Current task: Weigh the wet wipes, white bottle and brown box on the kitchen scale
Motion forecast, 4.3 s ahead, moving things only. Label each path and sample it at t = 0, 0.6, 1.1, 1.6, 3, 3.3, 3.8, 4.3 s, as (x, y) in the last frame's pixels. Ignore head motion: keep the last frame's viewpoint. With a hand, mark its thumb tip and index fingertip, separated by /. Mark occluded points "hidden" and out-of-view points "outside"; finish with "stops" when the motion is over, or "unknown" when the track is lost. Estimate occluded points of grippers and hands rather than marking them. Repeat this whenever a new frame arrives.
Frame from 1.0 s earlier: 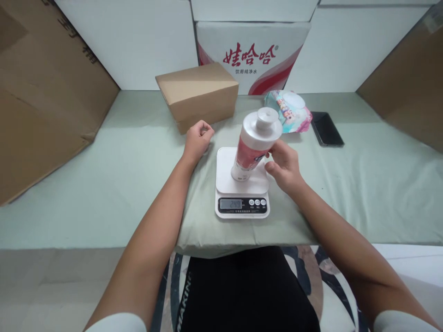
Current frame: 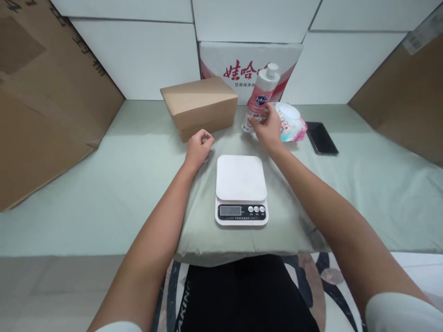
white bottle with pink label: (260, 98) (250, 100) stops
colorful pack of wet wipes: (290, 123) (290, 123) (283, 122) (299, 128) (245, 169) stops
right hand: (246, 114)/(254, 105) (262, 106)/(276, 88) (267, 129)/(287, 109) (294, 127)/(298, 124) (291, 140)/(304, 158) (277, 155)/(291, 162) stops

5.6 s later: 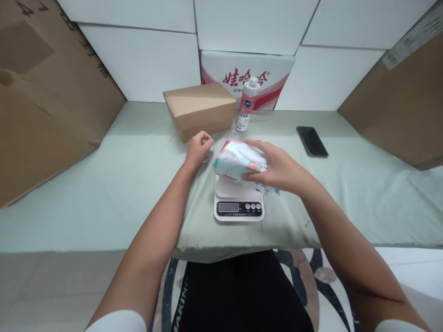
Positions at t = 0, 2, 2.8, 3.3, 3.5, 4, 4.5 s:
colorful pack of wet wipes: (246, 165) (290, 133) stops
small brown cardboard box: (201, 111) (182, 95) (246, 157) (248, 158) (248, 158) (246, 157) (198, 118)
right hand: (244, 176)/(242, 143) (221, 108)/(230, 80) (284, 181)/(295, 162) (329, 179)/(325, 158) (329, 177)/(319, 163) (285, 180)/(298, 154) (228, 126)/(232, 108)

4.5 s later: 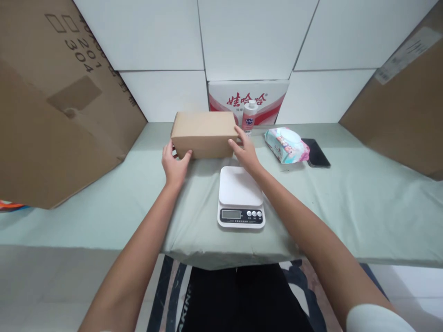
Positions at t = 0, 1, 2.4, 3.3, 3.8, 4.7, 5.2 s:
white bottle with pink label: (249, 117) (252, 122) (245, 163) stops
left hand: (191, 151)/(177, 138) (212, 156)/(215, 151) (211, 156)/(214, 152) (212, 155)/(214, 153) (212, 156)/(207, 162) stops
right hand: (229, 141)/(234, 126) (242, 141)/(247, 134) (255, 207)/(275, 208) (262, 169)/(283, 177) (263, 169)/(276, 173) (261, 166)/(270, 168) (247, 179)/(246, 168)

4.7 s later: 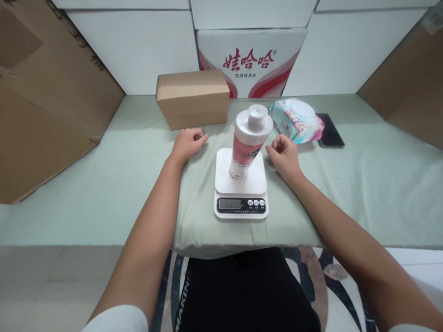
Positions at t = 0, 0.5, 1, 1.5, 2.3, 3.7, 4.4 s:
white bottle with pink label: (248, 143) (248, 145) (250, 94) (239, 89) stops
colorful pack of wet wipes: (296, 121) (296, 121) (296, 121) (296, 121) (278, 124) (245, 164) (245, 164)
right hand: (266, 148)/(277, 150) (250, 165)/(249, 151) (237, 112)/(247, 104) (258, 104)/(276, 80) (278, 130)/(271, 112) (277, 136)/(292, 142) (270, 132)/(282, 144)

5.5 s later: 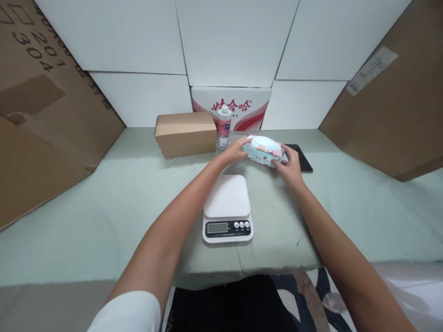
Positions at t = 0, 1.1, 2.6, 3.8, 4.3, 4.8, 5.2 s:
white bottle with pink label: (224, 127) (238, 136) (222, 172) (222, 130) stops
small brown cardboard box: (186, 134) (186, 134) (186, 134) (185, 133) (216, 166) (228, 179) (229, 179)
left hand: (245, 154)/(253, 140) (200, 166)/(204, 166) (201, 166)/(204, 167) (162, 144)/(162, 137) (170, 199)/(168, 181) (184, 212)/(181, 190) (181, 212)/(179, 193)
right hand: (269, 160)/(278, 145) (225, 154)/(234, 148) (223, 187)/(226, 175) (203, 140)/(208, 128) (253, 196)/(263, 172) (260, 212)/(274, 193) (267, 211)/(280, 189)

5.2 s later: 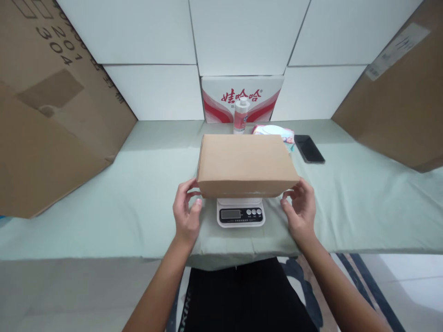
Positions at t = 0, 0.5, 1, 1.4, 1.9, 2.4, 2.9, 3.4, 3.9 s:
colorful pack of wet wipes: (277, 133) (277, 133) (277, 133) (268, 138) (269, 148) (239, 178) (245, 180) stops
small brown cardboard box: (246, 166) (204, 136) (197, 128) stops
left hand: (199, 198)/(197, 180) (186, 159)/(172, 148) (186, 147)/(171, 147) (215, 154)/(213, 156) (217, 156)/(219, 154) (217, 156)/(218, 153) (216, 155)/(217, 153) stops
right hand: (281, 199)/(295, 177) (234, 160)/(237, 137) (245, 135)/(246, 123) (262, 149)/(264, 124) (262, 153)/(265, 132) (235, 192)/(229, 166) (270, 146)/(264, 140) (263, 201)/(251, 153) (260, 196)/(247, 163)

